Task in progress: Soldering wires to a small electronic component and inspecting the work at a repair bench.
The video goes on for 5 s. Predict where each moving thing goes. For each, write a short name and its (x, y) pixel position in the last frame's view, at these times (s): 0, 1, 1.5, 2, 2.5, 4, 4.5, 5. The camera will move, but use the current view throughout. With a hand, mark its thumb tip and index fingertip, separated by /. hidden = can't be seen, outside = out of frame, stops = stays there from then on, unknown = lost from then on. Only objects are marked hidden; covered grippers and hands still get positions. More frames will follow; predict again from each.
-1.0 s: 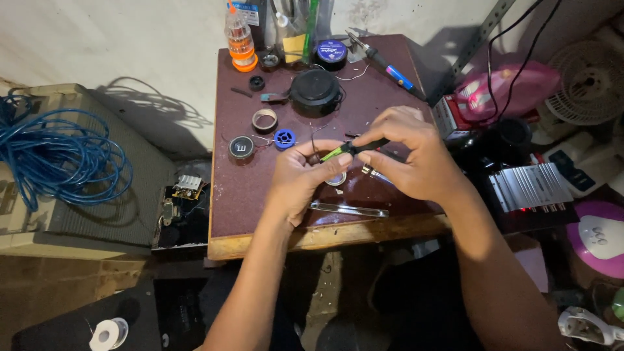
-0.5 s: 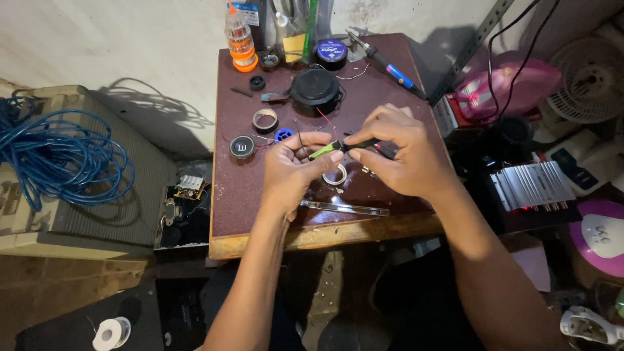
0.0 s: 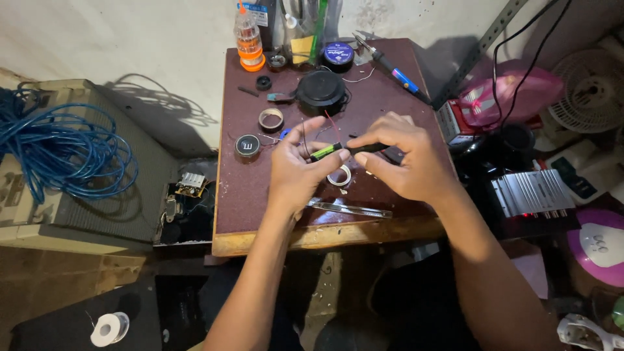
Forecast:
green and black battery with wires: (326, 151) (317, 159) (309, 158) (304, 165) (298, 167) (296, 167) (300, 175) (292, 183)
black electrical tape roll: (382, 151) (351, 157) (343, 157) (330, 154) (319, 146) (320, 157) stops
left hand: (346, 156)/(322, 123) (335, 162)/(300, 124) (323, 167)/(287, 123) (315, 175)/(280, 124) (310, 174)/(272, 129) (309, 173)/(274, 127) (304, 186)/(270, 137) (280, 181)/(267, 155)
right hand: (356, 158)/(352, 147) (355, 160)/(362, 162) (343, 164)/(351, 159) (338, 166)/(329, 157) (328, 158)/(315, 152) (346, 181)/(344, 175) (344, 187)/(350, 185) (326, 173)/(327, 168)

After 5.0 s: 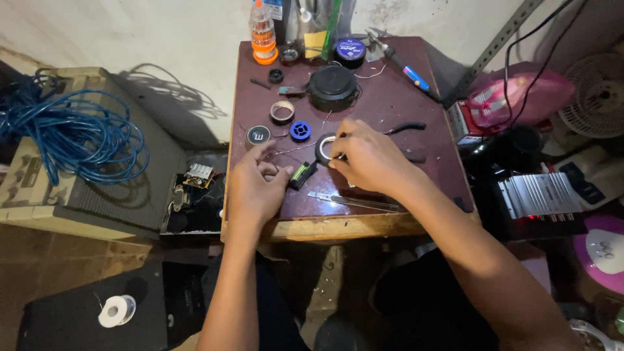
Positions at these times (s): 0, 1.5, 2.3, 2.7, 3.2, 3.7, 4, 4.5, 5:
green and black battery with wires: (302, 175) (302, 175) (302, 175) (302, 175) (307, 170) stops
metal utility knife: (356, 203) (356, 203) (356, 203) (356, 203) (347, 196) (352, 180) (348, 179) (337, 156) (345, 142)
small round speaker with M logo: (258, 136) (258, 136) (254, 123) (253, 116) stops
blue plastic spool: (300, 131) (301, 126) (302, 108) stops
left hand: (290, 171)/(278, 145) (285, 177)/(278, 171) (259, 135)/(250, 110) (258, 127)/(249, 105) (313, 166)/(313, 158) (318, 161)/(316, 160) stops
right hand: (335, 165)/(337, 160) (326, 136)/(329, 133) (331, 123)/(341, 116) (354, 151)/(353, 149) (359, 204)/(363, 198) (355, 190)/(360, 184) (352, 187)/(357, 182) (345, 163)/(342, 155) (348, 145)/(349, 144)

